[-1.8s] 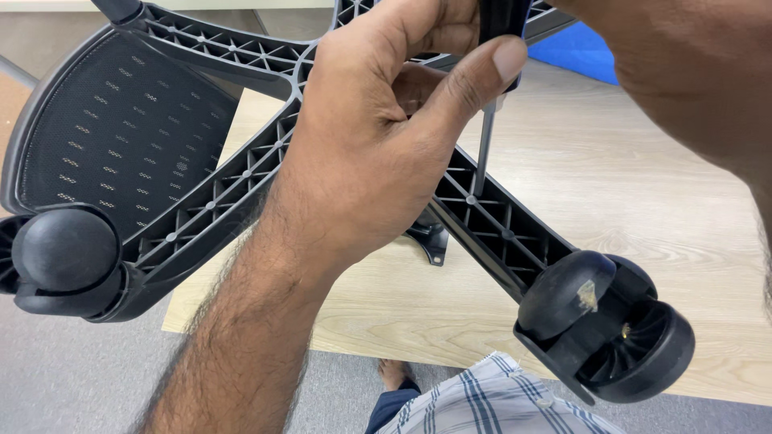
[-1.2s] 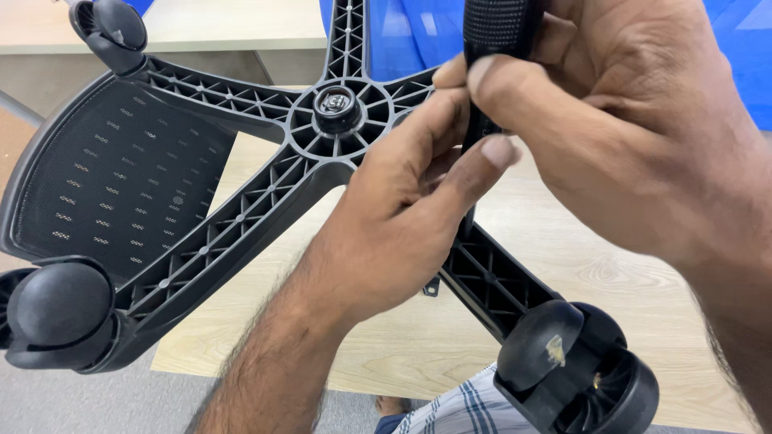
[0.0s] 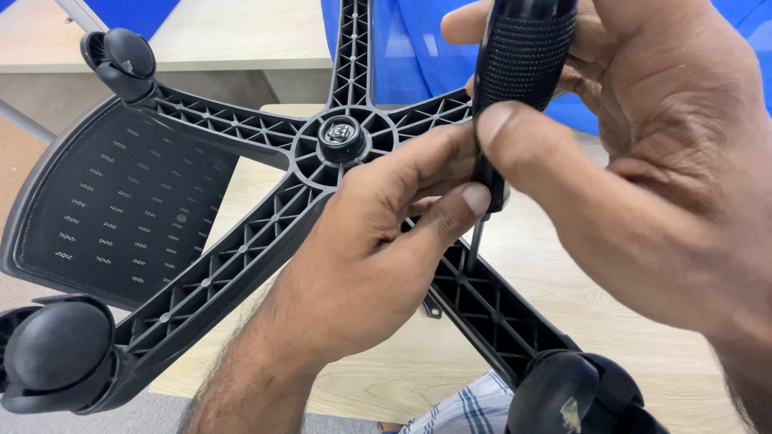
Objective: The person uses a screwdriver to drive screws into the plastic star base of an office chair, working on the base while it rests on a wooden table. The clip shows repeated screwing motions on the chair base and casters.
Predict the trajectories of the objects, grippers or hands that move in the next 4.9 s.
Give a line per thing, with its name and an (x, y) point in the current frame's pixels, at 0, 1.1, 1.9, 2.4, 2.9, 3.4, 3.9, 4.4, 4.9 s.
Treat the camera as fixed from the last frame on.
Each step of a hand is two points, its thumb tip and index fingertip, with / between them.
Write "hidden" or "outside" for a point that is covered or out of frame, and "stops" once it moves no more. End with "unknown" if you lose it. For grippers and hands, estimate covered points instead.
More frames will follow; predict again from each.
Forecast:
black-handled screwdriver: (509, 102) (520, 102) (509, 107) (498, 102) (498, 97) (504, 98) (504, 87) (503, 69) (482, 83)
left hand: (490, 194)/(514, 143) (525, 197)/(526, 155) (525, 213)/(500, 169) (507, 204)/(504, 157) (497, 197)/(505, 154) (496, 200)/(518, 170) (509, 194)/(512, 182) (501, 167)/(502, 120) (490, 172)/(490, 130)
right hand: (494, 120)/(500, 31) (523, 89)/(514, 24) (456, 125)/outside (457, 137)/outside (483, 123)/outside (496, 100)/outside (486, 103)/outside (456, 77)/(461, 41) (430, 80)/outside

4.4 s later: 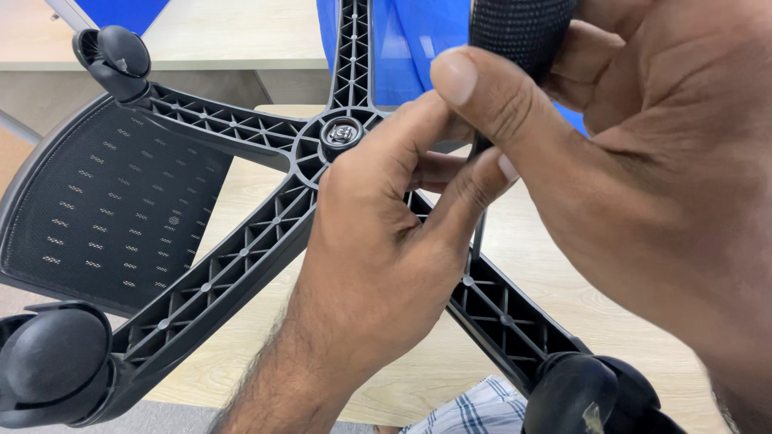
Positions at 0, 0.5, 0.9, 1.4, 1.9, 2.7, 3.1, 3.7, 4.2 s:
black-handled screwdriver: (509, 66) (487, 80) (478, 102) (506, 99) (498, 102) (500, 92) (479, 79) (478, 105) (461, 113)
left hand: (505, 166)/(505, 119) (493, 171)/(493, 129) (512, 188)/(501, 163) (521, 201)/(496, 158) (511, 184)/(492, 134) (509, 185)/(514, 150) (488, 171)/(497, 139) (473, 186)/(492, 160) (489, 200)/(480, 163)
right hand: (462, 74)/(468, 37) (436, 76)/outside (440, 97)/outside (452, 101)/outside (465, 107)/outside (460, 90)/outside (436, 65)/(448, 21) (471, 116)/outside (452, 135)/outside

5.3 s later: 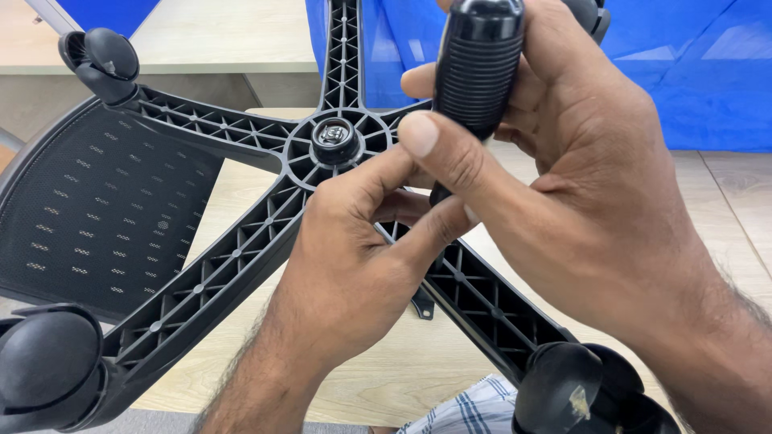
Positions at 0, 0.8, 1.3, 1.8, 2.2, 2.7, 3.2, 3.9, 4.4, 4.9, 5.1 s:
black-handled screwdriver: (466, 123) (475, 132) (467, 133) (459, 123) (457, 120) (457, 136) (470, 134) (483, 136) (480, 141) (482, 132) (485, 130)
left hand: (473, 209)/(473, 178) (483, 220)/(470, 173) (472, 210)/(484, 170) (480, 214)/(475, 177) (460, 210)/(477, 190) (477, 224)/(456, 160) (464, 210)/(467, 175) (470, 203)/(468, 184) (489, 214)/(470, 182) (489, 228)/(471, 191) (489, 227)/(478, 190)
right hand: (431, 138)/(439, 32) (423, 131)/(444, 43) (421, 138)/(439, 55) (431, 126)/(428, 88) (439, 129)/(428, 73) (410, 147)/(418, 66) (434, 138)/(433, 57) (439, 132)/(436, 70) (430, 139)/(441, 89) (439, 122)/(436, 66) (442, 119)/(439, 62)

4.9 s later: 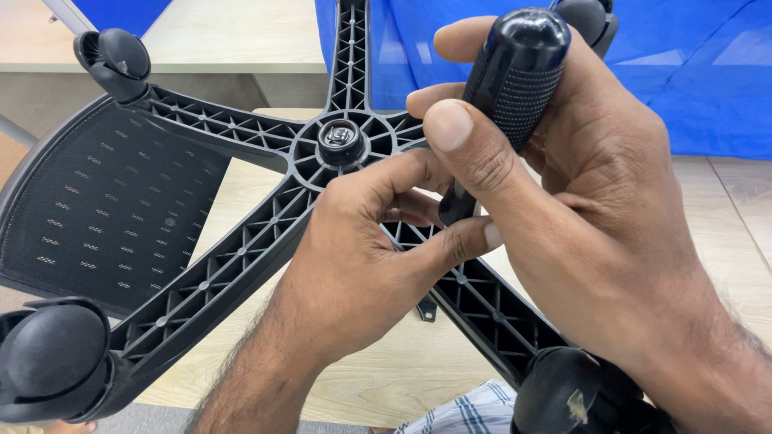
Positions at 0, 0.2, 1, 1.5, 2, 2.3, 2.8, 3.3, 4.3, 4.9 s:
black-handled screwdriver: (491, 135) (494, 133) (487, 134) (435, 139) (478, 140) (467, 131) (472, 136) (465, 137) (472, 140) (476, 142)
left hand: (495, 230)/(477, 193) (495, 229)/(485, 192) (490, 227)/(476, 191) (456, 206)/(459, 192) (467, 215)/(483, 189) (488, 214)/(456, 190) (474, 216)/(469, 177) (478, 224)/(470, 190) (482, 222)/(475, 203) (482, 222)/(477, 206)
right hand: (450, 124)/(447, 68) (453, 122)/(449, 64) (435, 133)/(471, 27) (443, 121)/outside (465, 110)/(450, 47) (440, 118)/(441, 19) (429, 136)/outside (420, 138)/(433, 15) (425, 143)/(443, 30) (427, 146)/(452, 25)

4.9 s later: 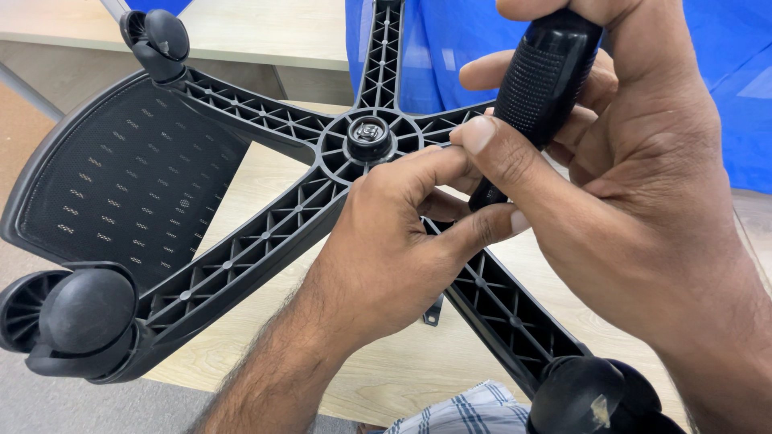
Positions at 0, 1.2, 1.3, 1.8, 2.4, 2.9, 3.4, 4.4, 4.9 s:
black-handled screwdriver: (521, 135) (520, 137) (520, 137) (510, 133) (506, 127) (506, 126) (512, 126) (504, 127) (507, 131)
left hand: (516, 216)/(508, 202) (514, 214)/(509, 199) (514, 215)/(511, 200) (529, 213)/(482, 195) (517, 209)/(491, 181) (505, 194)/(509, 173) (503, 199)/(507, 175) (505, 207)/(487, 173) (491, 203)/(502, 174)
right hand: (475, 133)/(519, 14) (475, 137)/(521, 17) (474, 136)/(519, 17) (467, 134)/(497, 18) (465, 133)/(502, 16) (476, 129)/(519, 26) (480, 132)/(520, 22) (458, 152)/(509, 19) (476, 141)/(521, 20)

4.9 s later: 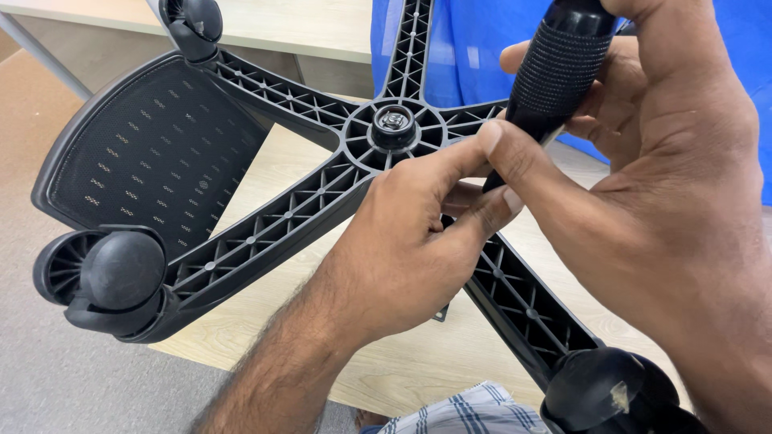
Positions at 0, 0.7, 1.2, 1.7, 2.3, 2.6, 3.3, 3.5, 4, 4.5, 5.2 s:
left hand: (512, 196)/(523, 168) (514, 189)/(525, 151) (518, 205)/(503, 172) (528, 201)/(514, 170) (529, 207)/(517, 170) (530, 206)/(522, 168) (529, 206)/(519, 169) (530, 205)/(522, 169) stops
right hand: (501, 131)/(559, 7) (520, 129)/outside (501, 134)/outside (500, 135)/(526, 9) (489, 126)/(528, 14) (489, 125)/(523, 15) (492, 127)/(526, 14) (491, 127)/(526, 14) (494, 127)/(529, 15) (493, 128)/(528, 16) (498, 115)/(538, 1)

